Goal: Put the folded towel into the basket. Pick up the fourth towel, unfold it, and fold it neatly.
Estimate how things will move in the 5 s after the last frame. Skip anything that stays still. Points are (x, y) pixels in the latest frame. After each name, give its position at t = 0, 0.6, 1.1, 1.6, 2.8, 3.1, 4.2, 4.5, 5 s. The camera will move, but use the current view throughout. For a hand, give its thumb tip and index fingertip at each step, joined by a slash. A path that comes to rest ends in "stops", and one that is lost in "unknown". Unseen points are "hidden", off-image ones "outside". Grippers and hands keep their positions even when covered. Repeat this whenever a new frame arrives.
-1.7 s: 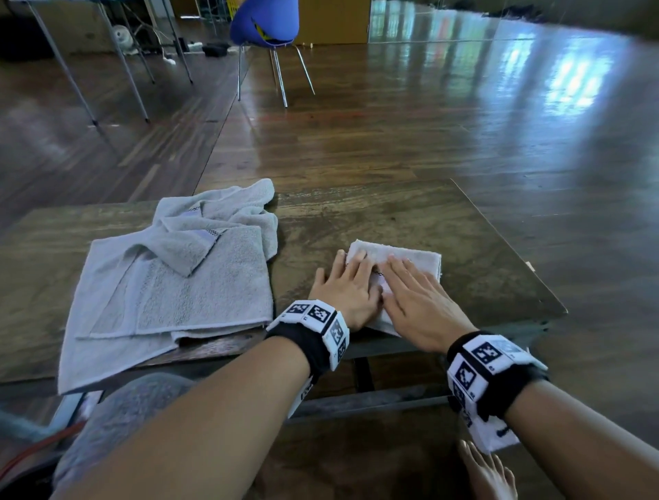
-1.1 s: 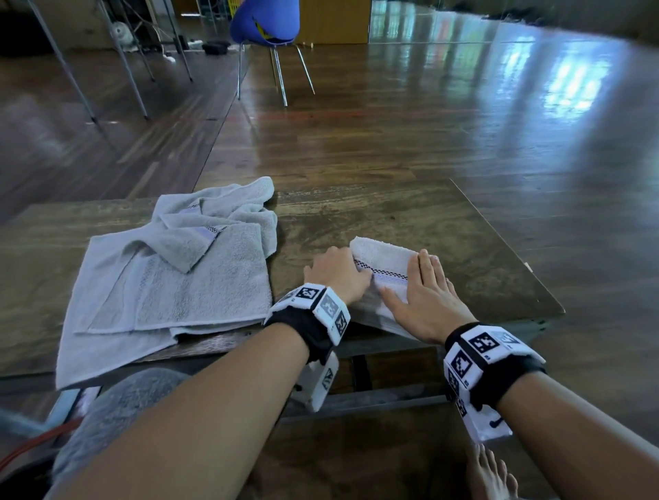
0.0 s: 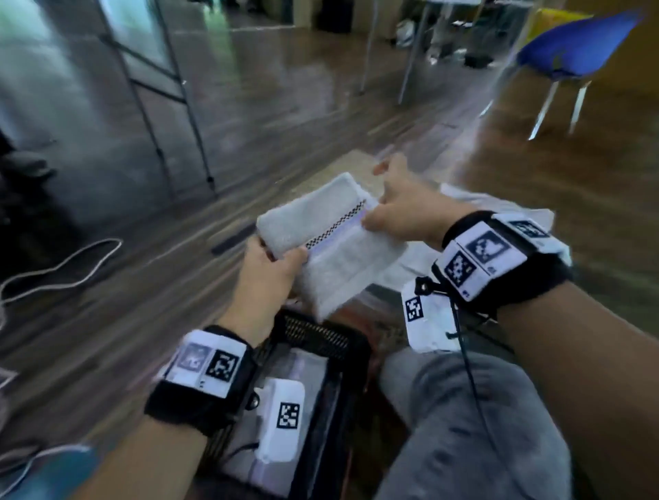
light grey towel with checkered stripe: (332, 242) (264, 418) (260, 427) (279, 426) hidden hidden hidden hidden hidden
light grey towel with checkered stripe: (442, 254) (442, 254) (442, 254) (442, 254) (574, 236) outside outside outside (658, 374)
left hand: (304, 249)/(285, 238) (255, 443)/(259, 441) (254, 442)/(245, 460) (342, 266)/(343, 277) outside outside outside outside (651, 323)/(633, 328)
right hand: (363, 213)/(372, 177) (286, 392)/(284, 373) (276, 392)/(266, 388) (361, 178)/(357, 186) (571, 247)/(589, 248) outside outside outside outside

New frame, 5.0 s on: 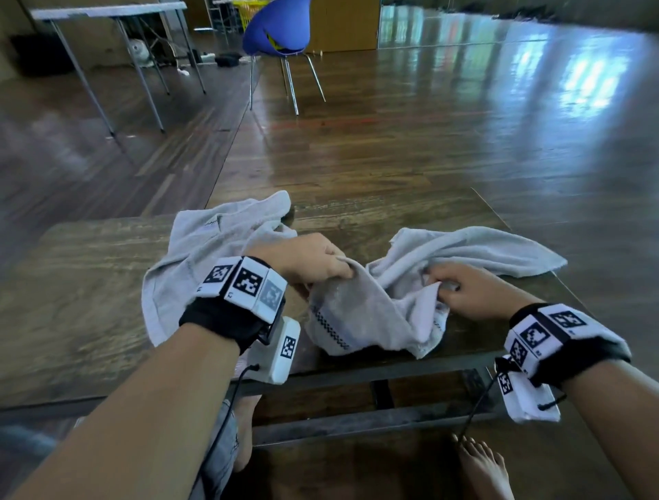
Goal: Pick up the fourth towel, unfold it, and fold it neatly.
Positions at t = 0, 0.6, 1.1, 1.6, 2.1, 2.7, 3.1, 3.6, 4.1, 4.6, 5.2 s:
light grey towel with checkered stripe: (407, 289) (380, 311) (381, 238) (372, 172) (379, 202) (397, 276) (400, 290) (396, 298) (390, 288) (389, 317) (393, 320)
left hand: (349, 275)/(344, 286) (366, 290)/(349, 298) (338, 203)/(338, 214) (311, 146)/(317, 145) (313, 196)/(303, 215) (319, 295)/(306, 307) (316, 277)/(308, 288) (319, 285)/(309, 300) (313, 291)/(299, 295) (309, 268)/(307, 272) (309, 245)/(315, 252)
right hand: (435, 289)/(431, 302) (420, 267)/(407, 273) (413, 189)/(409, 199) (451, 121)/(448, 113) (443, 182)/(440, 179) (508, 309)/(513, 321) (493, 292)/(489, 300) (475, 284)/(487, 300) (465, 296)/(469, 305) (451, 268)/(453, 275) (466, 245)/(468, 248)

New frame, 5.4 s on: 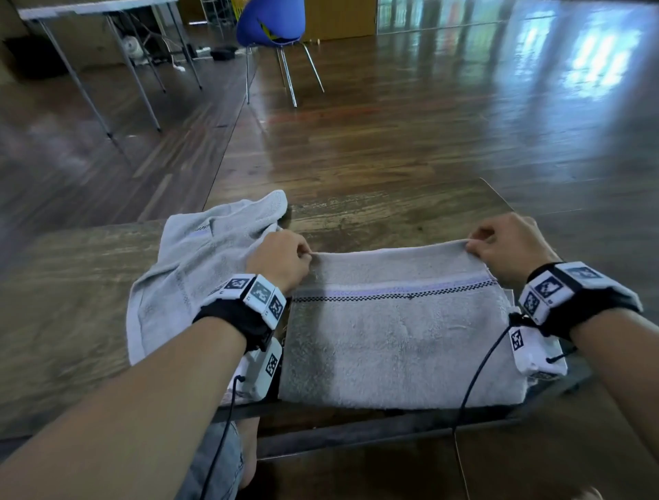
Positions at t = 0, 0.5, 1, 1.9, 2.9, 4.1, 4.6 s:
light grey towel with checkered stripe: (399, 328) (398, 327) (419, 325) (406, 235) (416, 293) (409, 267) (409, 266)
left hand: (309, 252)/(312, 259) (318, 260)/(317, 262) (328, 250)/(326, 243) (310, 249)/(307, 250) (326, 260)/(322, 264) (326, 274)/(298, 274) (316, 258)/(315, 260)
right hand: (465, 243)/(467, 247) (465, 250)/(468, 252) (522, 253)/(516, 244) (527, 265)/(531, 265) (484, 260)/(490, 265) (498, 280)/(522, 295) (502, 266)/(510, 268)

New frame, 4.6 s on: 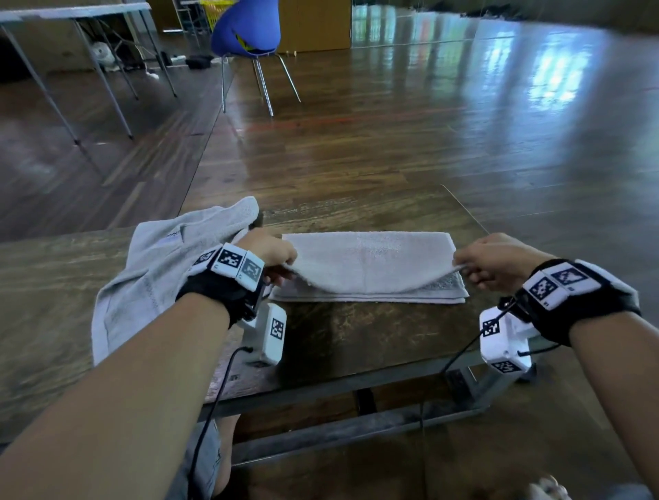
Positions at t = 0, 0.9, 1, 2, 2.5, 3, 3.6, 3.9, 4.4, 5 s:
light grey towel with checkered stripe: (371, 266) (368, 268) (368, 268) (382, 304) (377, 307) (372, 310) (376, 308) (373, 300) (362, 291) (367, 292)
left hand: (284, 261)/(282, 262) (280, 275)/(274, 273) (279, 279)/(273, 274) (374, 310)/(359, 274) (362, 328)/(340, 277) (351, 337)/(320, 277) (369, 332)/(346, 282) (353, 321)/(338, 301) (320, 315)/(333, 317) (324, 301)/(338, 294)
right hand: (454, 263)/(461, 265) (460, 280)/(471, 274) (457, 281)/(468, 276) (364, 330)/(359, 280) (378, 330)/(387, 272) (413, 312)/(432, 267) (373, 319)/(377, 296) (381, 330)/(375, 300) (409, 332)/(379, 292) (387, 367)/(372, 319)

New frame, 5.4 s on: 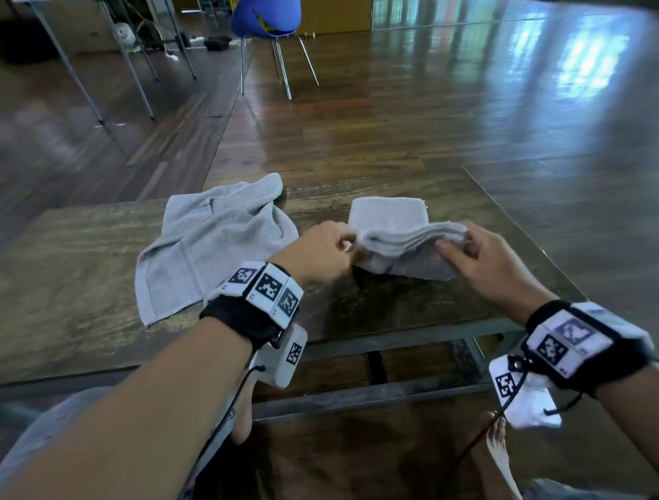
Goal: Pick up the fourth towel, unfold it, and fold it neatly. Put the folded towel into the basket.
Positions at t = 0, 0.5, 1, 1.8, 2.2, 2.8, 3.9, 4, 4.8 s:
light grey towel with checkered stripe: (399, 239) (405, 281) (406, 272) (387, 277) (385, 274) (382, 274) outside outside outside
left hand: (362, 250)/(357, 258) (370, 260)/(358, 272) (373, 231)/(357, 251) (394, 269)/(384, 240) (380, 261)/(363, 236) (363, 259)/(332, 248) outside outside outside
right hand: (433, 243)/(430, 239) (428, 244)/(429, 253) (436, 233)/(456, 253) (389, 267)/(377, 241) (392, 259)/(400, 233) (392, 267)/(406, 238) (3, 252)/(20, 222) outside outside/(122, 481)

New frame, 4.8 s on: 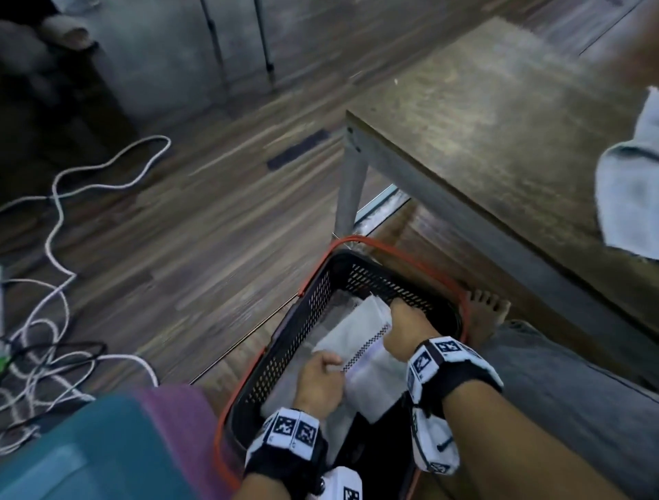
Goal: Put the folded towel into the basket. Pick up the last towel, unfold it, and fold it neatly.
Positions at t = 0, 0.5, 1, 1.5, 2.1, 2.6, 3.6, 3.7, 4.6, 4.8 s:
light grey towel with checkered stripe: (362, 356) (352, 331) (356, 333) (367, 326) (386, 355) (386, 355) hidden hidden hidden hidden
light grey towel with checkered stripe: (633, 196) (633, 196) (633, 196) (633, 196) (633, 196) (658, 193) outside outside outside outside
left hand: (334, 381)/(341, 366) (328, 359)/(332, 345) (331, 353)/(330, 350) (356, 319)/(353, 302) (517, 158)/(524, 156) outside outside outside outside outside
right hand: (392, 332)/(395, 316) (386, 336)/(383, 330) (378, 378)/(368, 374) (370, 372)/(365, 368) (584, 148)/(566, 171) outside outside outside unknown

